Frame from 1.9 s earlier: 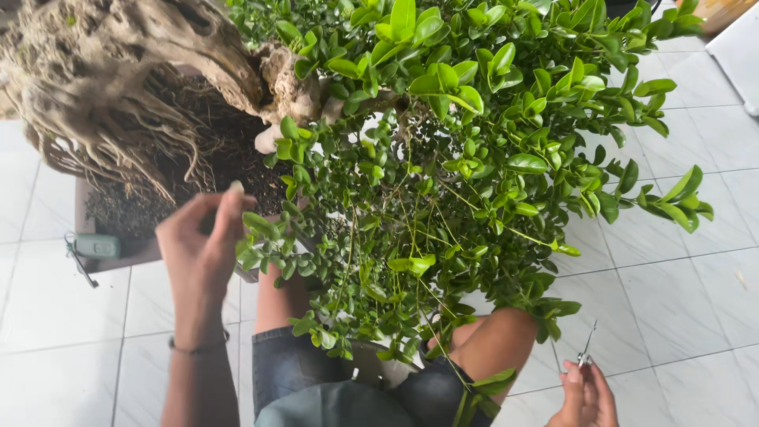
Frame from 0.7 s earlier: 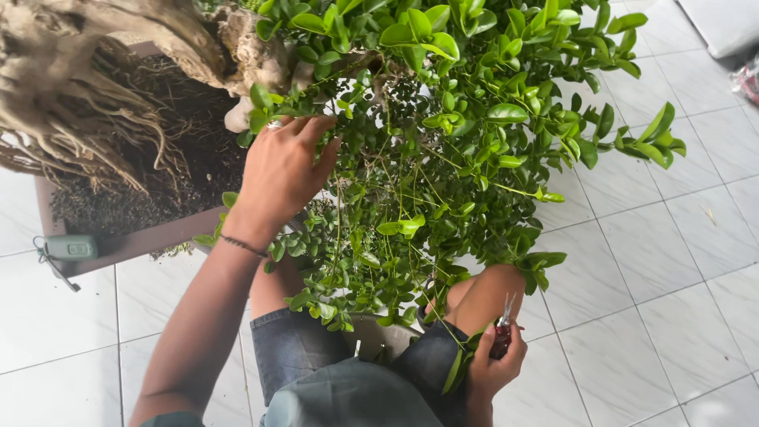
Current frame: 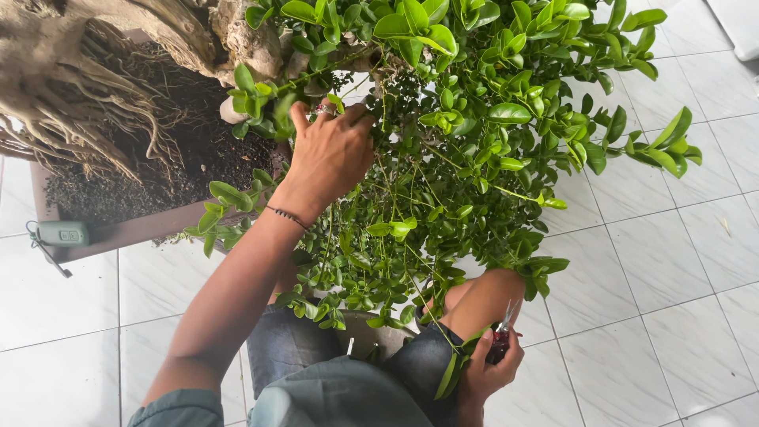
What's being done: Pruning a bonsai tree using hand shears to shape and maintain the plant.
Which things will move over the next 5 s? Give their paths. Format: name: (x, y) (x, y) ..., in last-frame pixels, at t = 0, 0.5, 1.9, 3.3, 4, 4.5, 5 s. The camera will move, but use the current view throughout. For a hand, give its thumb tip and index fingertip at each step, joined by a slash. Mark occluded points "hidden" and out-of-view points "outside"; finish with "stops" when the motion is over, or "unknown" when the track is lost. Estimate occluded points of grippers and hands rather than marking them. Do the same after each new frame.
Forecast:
red-handled pruning shears: (500, 336) (523, 320) (407, 66) (419, 82) (414, 79) stops
left hand: (364, 139)/(360, 136) (130, 175)/(154, 181) (158, 180)/(165, 208) (155, 178)/(166, 197) stops
right hand: (490, 334)/(508, 329) (524, 316)/(533, 314) (400, 74)/(417, 54) (411, 87)/(425, 67) (414, 87)/(421, 59) stops

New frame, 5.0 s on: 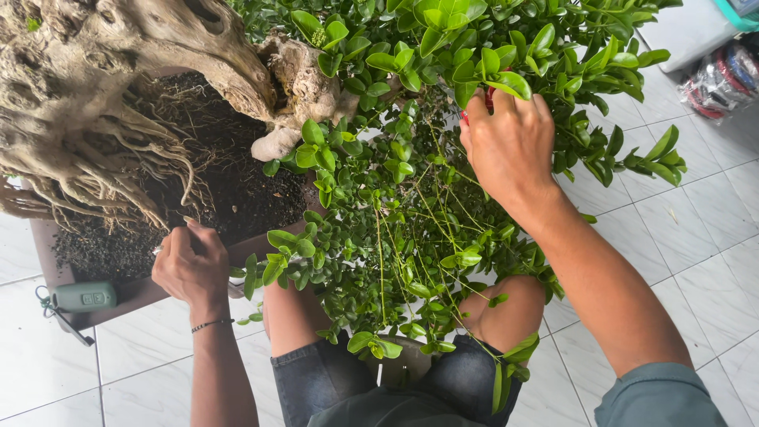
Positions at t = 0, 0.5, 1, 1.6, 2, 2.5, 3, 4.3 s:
red-handled pruning shears: (470, 113) (474, 128) (467, 126) (459, 119) (459, 123) (465, 136) (464, 135) (468, 125)
right hand: (465, 124)/(474, 100) (465, 139)/(488, 117) (455, 138)/(477, 127) (447, 130)/(469, 126) (450, 129)/(469, 128) (453, 147)/(476, 133) (454, 145)/(475, 141) (456, 133)/(472, 132)

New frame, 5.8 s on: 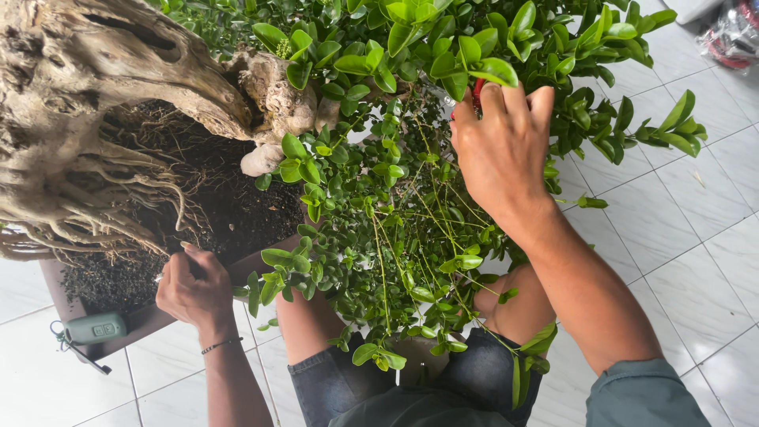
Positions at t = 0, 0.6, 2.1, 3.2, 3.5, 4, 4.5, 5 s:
red-handled pruning shears: (468, 103) (462, 96) (466, 112) (459, 125) (456, 124) (454, 115) (453, 111) (464, 107)
right hand: (457, 117)/(467, 113) (459, 123)/(461, 108) (459, 123)/(468, 105) (451, 132)/(464, 112) (449, 132)/(461, 112) (451, 127)/(460, 110) (448, 127)/(459, 108) (463, 124)/(465, 109)

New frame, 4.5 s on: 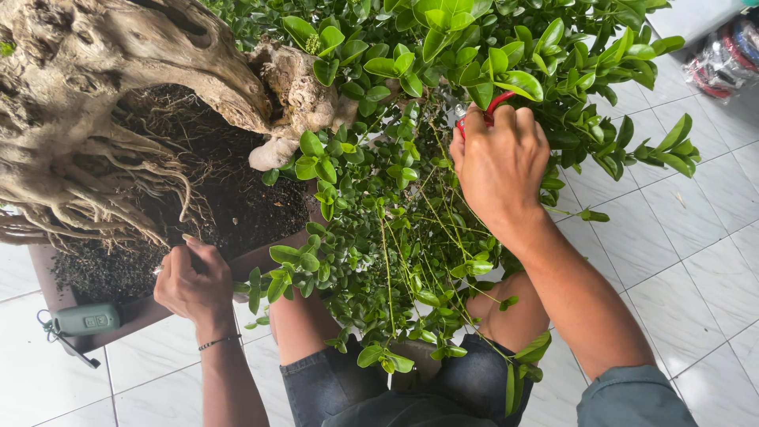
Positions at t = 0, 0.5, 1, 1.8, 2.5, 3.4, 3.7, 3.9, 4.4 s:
red-handled pruning shears: (468, 119) (480, 115) (471, 113) (494, 138) (473, 106) (474, 105) (477, 105) (488, 115) (613, 281)
right hand: (462, 134)/(474, 116) (477, 132)/(482, 117) (472, 128)/(473, 110) (487, 143)/(501, 122) (461, 114)/(479, 95) (460, 116)/(482, 105) (462, 115)/(484, 105) (472, 129)/(490, 96) (604, 283)/(623, 271)

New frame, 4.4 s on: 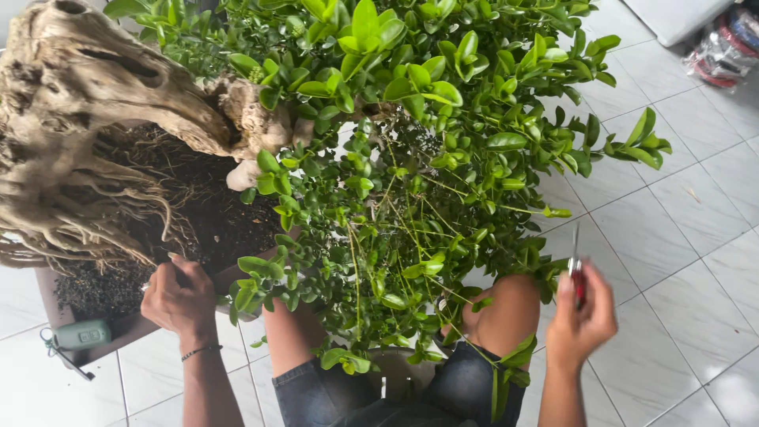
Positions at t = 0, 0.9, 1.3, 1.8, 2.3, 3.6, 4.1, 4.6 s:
red-handled pruning shears: (576, 276) (554, 307) (528, 314) (520, 301) (533, 312) (485, 142) (488, 135) (494, 125)
left hand: (172, 260)/(183, 289) (317, 337)/(277, 324) (306, 304)/(261, 312) (304, 338)/(293, 367) (467, 140)/(478, 109) (434, 126)/(440, 120) (439, 121)/(447, 112) (446, 128)/(466, 134)
right hand: (568, 279)/(586, 265) (546, 311)/(552, 307) (518, 314)/(532, 308) (512, 303)/(518, 297) (528, 320)/(527, 315) (468, 151)/(491, 130) (472, 146)/(499, 123) (485, 141)/(505, 114)

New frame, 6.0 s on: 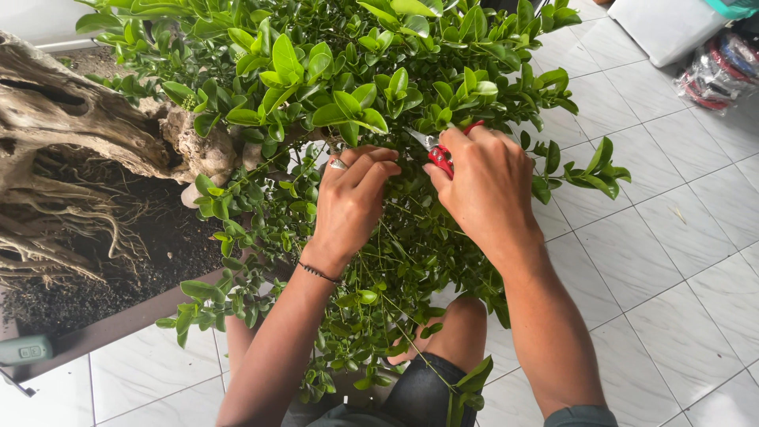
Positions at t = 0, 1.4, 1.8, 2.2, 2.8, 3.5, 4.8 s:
red-handled pruning shears: (438, 153) (441, 149) (441, 145) (448, 142) (457, 154) (545, 308) (459, 188)
left hand: (380, 163)/(397, 173) (382, 135)/(395, 129) (383, 136)/(397, 128) (384, 135)/(398, 124) (382, 129)/(394, 120) (445, 198)/(458, 183) (418, 191)/(416, 186)
right hand: (433, 170)/(444, 147) (436, 155)/(450, 158) (446, 156)/(451, 152) (444, 153)/(454, 139) (450, 166)/(460, 145) (548, 321)/(546, 303) (456, 194)/(459, 167)

